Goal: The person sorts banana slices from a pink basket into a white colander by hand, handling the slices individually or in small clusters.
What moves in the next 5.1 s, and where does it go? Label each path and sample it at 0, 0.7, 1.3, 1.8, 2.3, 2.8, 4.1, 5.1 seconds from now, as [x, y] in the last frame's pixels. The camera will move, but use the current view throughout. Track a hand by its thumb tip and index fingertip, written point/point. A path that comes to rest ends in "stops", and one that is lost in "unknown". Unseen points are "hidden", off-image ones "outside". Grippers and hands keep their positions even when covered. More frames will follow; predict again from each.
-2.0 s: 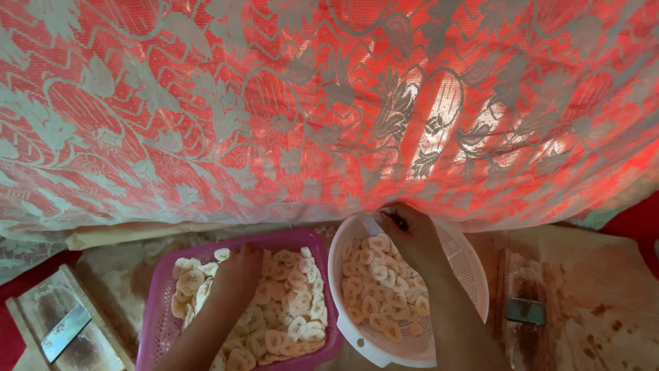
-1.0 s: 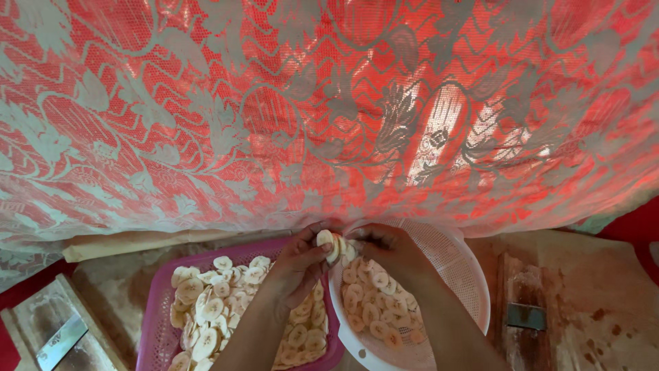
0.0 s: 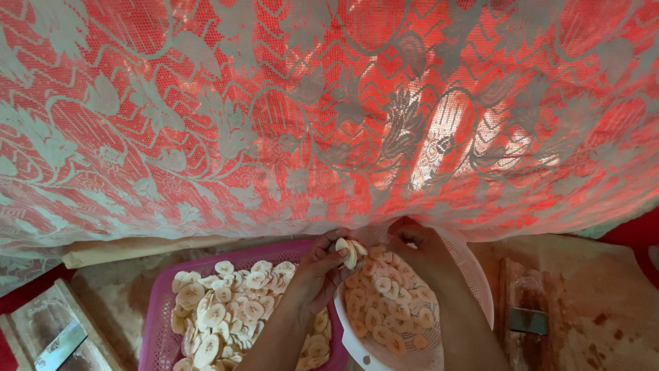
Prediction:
small cluster of banana slices: [350, 251] [351, 253] [362, 260] [356, 259] [370, 257] [363, 265] [359, 255] [361, 261]
left hand: [344, 250]/[348, 232] [347, 250]/[350, 234] [354, 253]/[360, 245] [353, 251]/[358, 246] [362, 262]/[366, 251] [371, 269]/[373, 256] [349, 262]/[350, 227] [354, 262]/[353, 228]
right hand: [386, 241]/[386, 241] [382, 244]/[383, 240] [382, 248]/[381, 244] [397, 237]/[394, 233] [397, 238]/[395, 236] [400, 238]/[401, 233] [393, 244]/[387, 234] [375, 271]/[360, 252]

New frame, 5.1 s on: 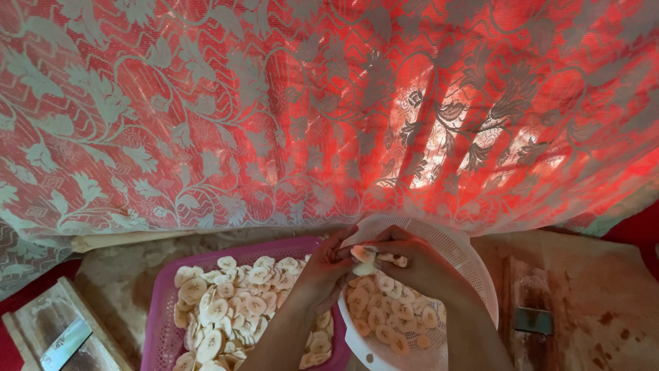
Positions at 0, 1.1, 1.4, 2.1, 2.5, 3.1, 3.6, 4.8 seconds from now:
left hand: [357, 259]/[355, 226] [358, 261]/[363, 242] [358, 261]/[363, 245] [352, 266]/[353, 231] [353, 261]/[354, 232] stops
right hand: [377, 266]/[363, 248] [391, 239]/[392, 235] [398, 234]/[400, 225] [383, 260]/[385, 248] [374, 269]/[365, 253] [375, 254]/[372, 244] [368, 270]/[361, 255] [368, 263]/[364, 246]

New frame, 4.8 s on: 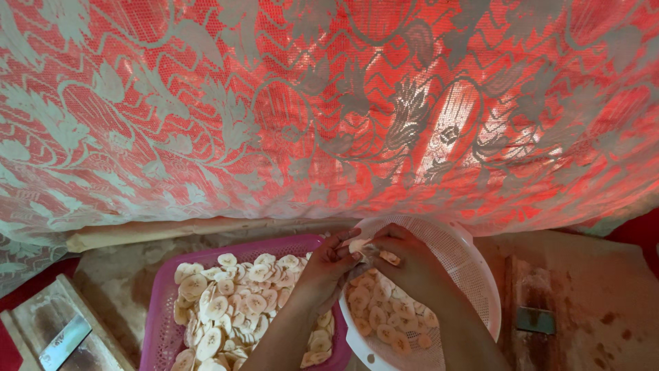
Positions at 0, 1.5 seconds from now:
right hand: [370, 263]/[366, 245] [379, 270]/[383, 254]

